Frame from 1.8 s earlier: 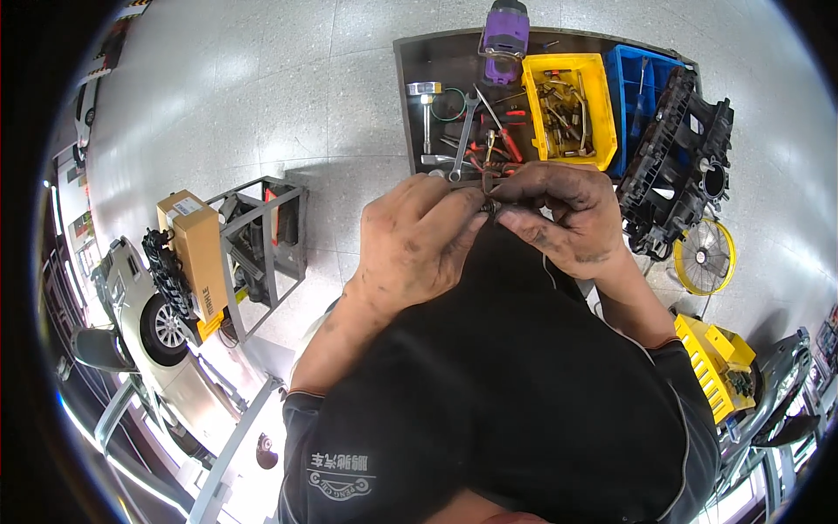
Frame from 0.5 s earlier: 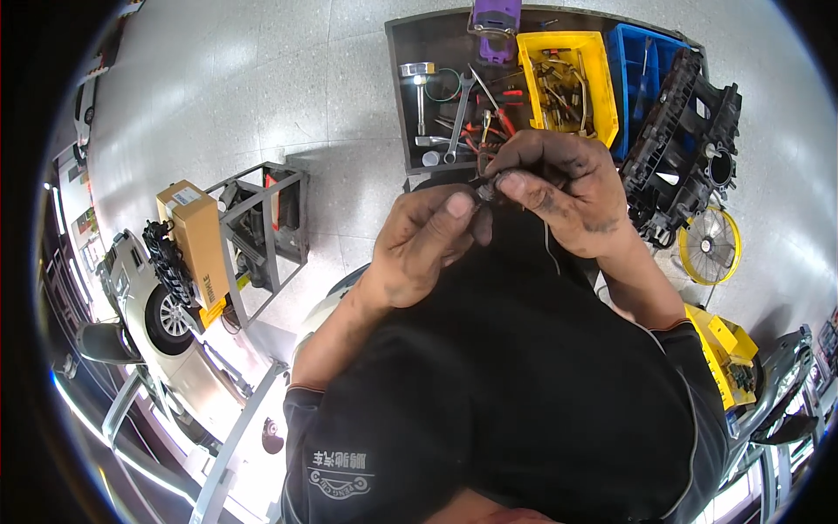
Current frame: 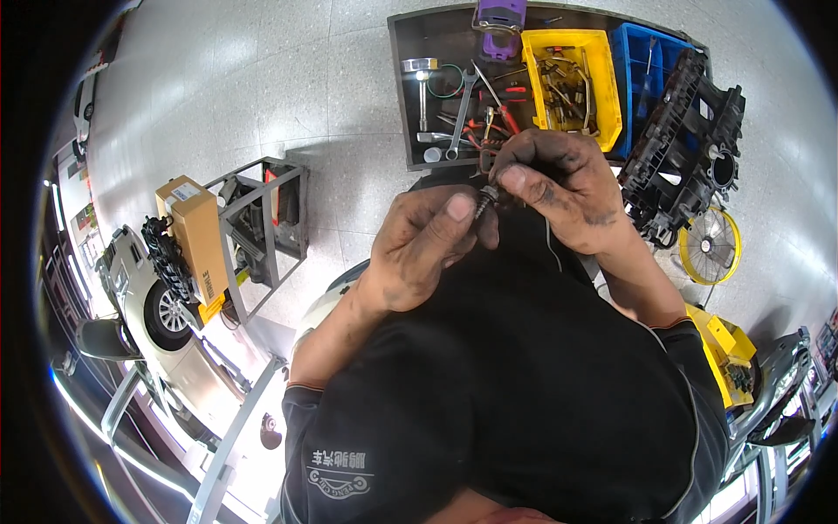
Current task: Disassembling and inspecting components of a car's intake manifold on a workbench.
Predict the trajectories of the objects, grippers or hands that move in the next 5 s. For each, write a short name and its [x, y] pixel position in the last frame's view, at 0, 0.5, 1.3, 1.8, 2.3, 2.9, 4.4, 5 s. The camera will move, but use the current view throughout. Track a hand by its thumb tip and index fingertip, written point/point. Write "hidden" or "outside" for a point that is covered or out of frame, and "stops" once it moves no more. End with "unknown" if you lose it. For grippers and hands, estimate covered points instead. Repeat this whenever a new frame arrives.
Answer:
small metal screw: [484, 200] [463, 202] [464, 198] [470, 208] [466, 204] [454, 206] hidden [262, 265]
left hand: [463, 193]/[492, 238] [480, 210]/[466, 202] [468, 213]/[461, 181] [475, 221]/[464, 188] [475, 221]/[465, 190] [459, 225]/[450, 203] [375, 218]/[379, 207] [259, 301]/[261, 290]
right hand: [501, 178]/[500, 180] [484, 199]/[487, 191] [490, 208]/[491, 188] [488, 212]/[487, 189] [491, 210]/[491, 194] [481, 212]/[485, 207] [467, 216]/[474, 195] [263, 270]/[260, 259]

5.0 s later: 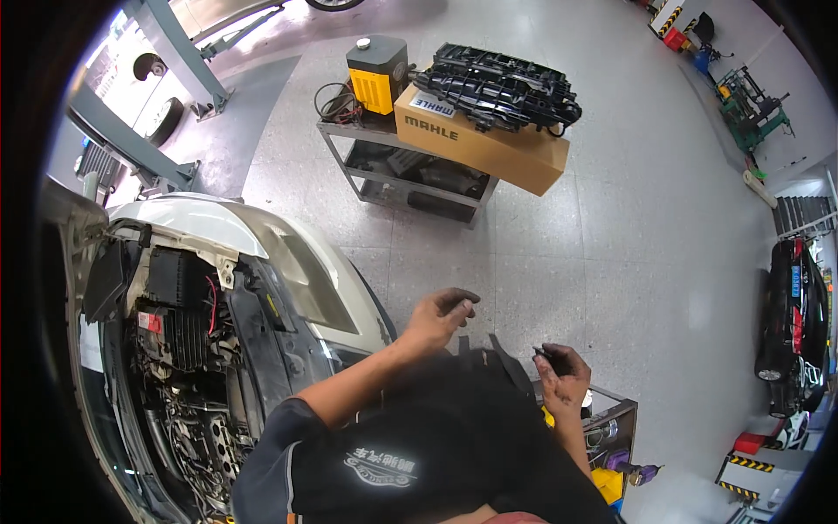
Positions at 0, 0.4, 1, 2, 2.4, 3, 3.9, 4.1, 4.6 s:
small metal screw: [538, 351] [509, 223] [470, 106] [449, 74] [446, 79] hidden hidden hidden [501, 87]
left hand: [470, 305]/[476, 302] [429, 228]/[435, 227] [402, 92]/[411, 89] [441, 94]/[449, 79] [444, 92]/[451, 77] [444, 90]/[454, 77] [436, 86]/[447, 68] [412, 56]/[427, 55] [484, 72]/[497, 78]
right hand: [539, 358]/[545, 350] [513, 226]/[515, 224] [472, 109]/[479, 109] [453, 77]/[454, 71] [449, 81]/[451, 76] [448, 80]/[457, 81] [444, 83]/[455, 84] [420, 71]/[434, 57] [499, 93]/[506, 83]

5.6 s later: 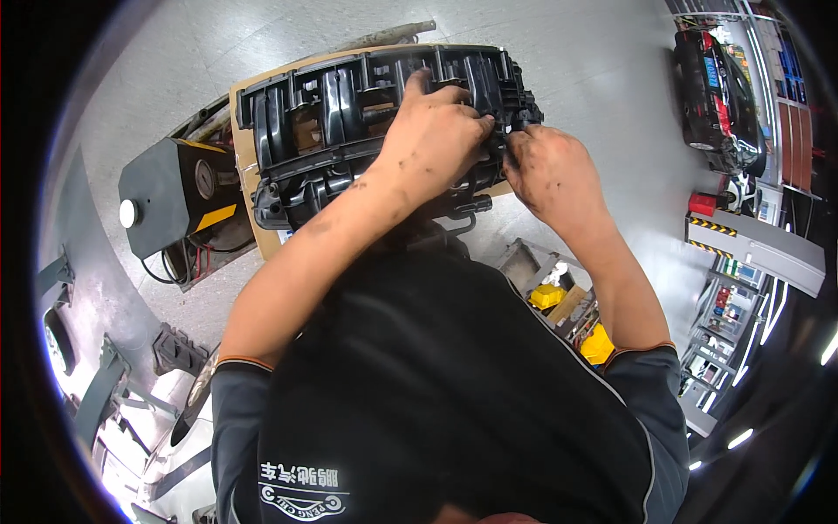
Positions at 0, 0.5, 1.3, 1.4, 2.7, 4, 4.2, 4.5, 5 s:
left hand: [478, 147]/[482, 120] [486, 148]/[485, 137] [481, 152]/[487, 129] [480, 153]/[487, 127] [485, 150]/[488, 128] [488, 150]/[485, 145] [493, 148]/[487, 143] [496, 141]/[489, 134] [488, 148]/[491, 133]
right hand: [512, 159]/[521, 157] [499, 156]/[521, 162] [499, 150]/[521, 171] [501, 147]/[521, 166] [509, 150]/[526, 157] [523, 154]/[528, 151] [518, 148]/[528, 149] [518, 139]/[532, 144] [514, 152]/[526, 155]

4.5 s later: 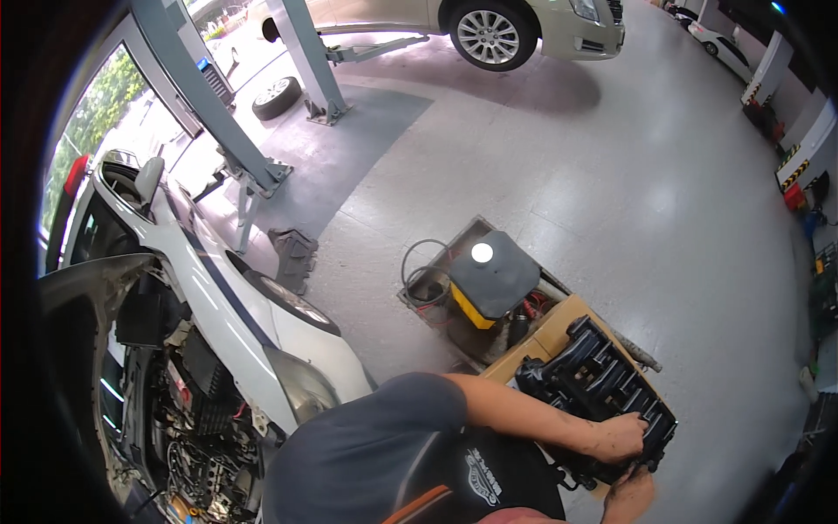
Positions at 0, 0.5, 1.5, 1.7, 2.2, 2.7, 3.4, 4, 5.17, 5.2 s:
ratchet wrench with dark handle: hidden hidden hidden hidden hidden hidden outside outside [646, 470] [646, 470]
left hand: [622, 458]/[622, 452] [617, 458]/[625, 452] [613, 451]/[632, 440] [615, 452]/[632, 443] [618, 442]/[633, 430] [618, 414]/[635, 407] [660, 326]/[654, 288] [627, 370]/[626, 341] [626, 457]/[632, 450] [626, 457]/[632, 451]
right hand: [632, 466]/[634, 475] [625, 471]/[628, 477] [620, 462]/[626, 463] [618, 461]/[623, 466] [611, 448]/[615, 452] [617, 442]/[625, 440] outside outside [636, 475]/[648, 461] [636, 476]/[647, 462]

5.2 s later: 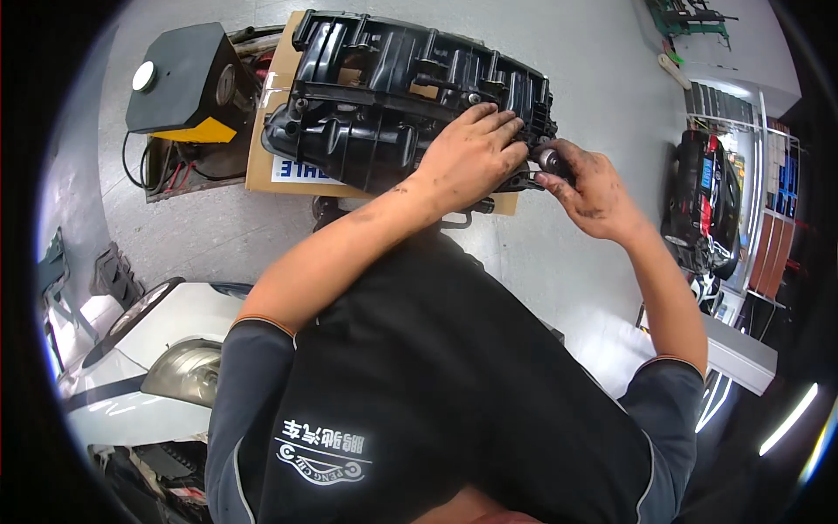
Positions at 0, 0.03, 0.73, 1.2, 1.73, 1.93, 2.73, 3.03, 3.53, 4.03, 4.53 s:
ratchet wrench with dark handle: [553, 165] [553, 165] [573, 176] [577, 134] [567, 207] [550, 209] [550, 162] [553, 218] [558, 213] [558, 164] [575, 129]
left hand: [512, 158]/[515, 145] [512, 158]/[515, 147] [515, 171]/[518, 157] [514, 169]/[518, 156] [513, 177]/[518, 161] [505, 173]/[515, 156] [511, 162]/[518, 145] [511, 170]/[520, 156] stops
right hand: [543, 176]/[547, 153] [544, 177]/[547, 153] [566, 184]/[562, 159] [557, 164]/[549, 148] [536, 175]/[550, 181] [542, 174]/[536, 164] [543, 173]/[553, 162] [529, 173]/[545, 187] [533, 177]/[543, 180] [545, 169]/[561, 162] [550, 169]/[554, 153]

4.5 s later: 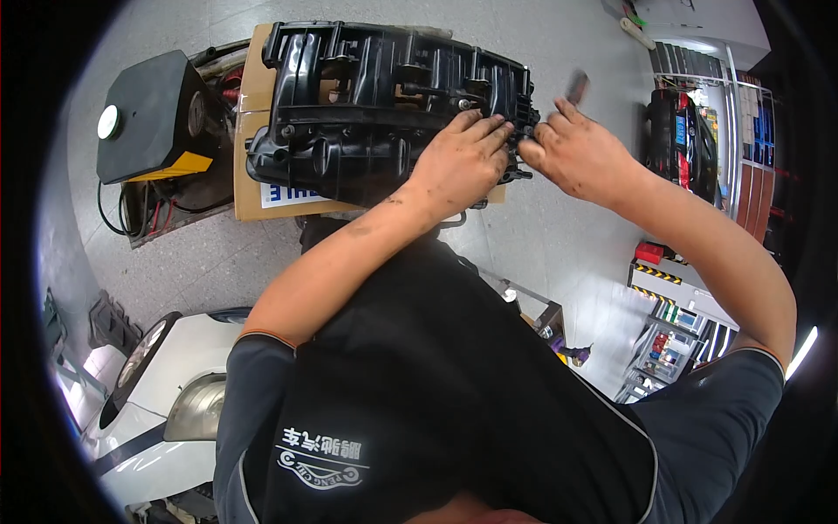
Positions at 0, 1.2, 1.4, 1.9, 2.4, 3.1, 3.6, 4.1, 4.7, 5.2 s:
ratchet wrench with dark handle: [558, 115] [556, 110] [566, 180] [567, 187] [554, 153] [545, 151] [564, 133] [559, 154] [580, 212] [513, 390]
left hand: [497, 161]/[500, 146] [496, 163]/[502, 146] [498, 162]/[505, 146] [501, 163]/[507, 146] [499, 165]/[506, 149] [497, 165]/[504, 147] [494, 169]/[502, 152] [493, 166]/[502, 149] [508, 216]/[529, 193] [510, 380]/[516, 369]
right hand: [537, 156]/[538, 140] [540, 157]/[538, 145] [533, 179]/[540, 182] [530, 177]/[539, 188] [554, 174]/[558, 166] [535, 170]/[546, 173] [549, 174]/[550, 168] [538, 170]/[547, 164] [555, 216]/[560, 201] [528, 396]/[507, 383]

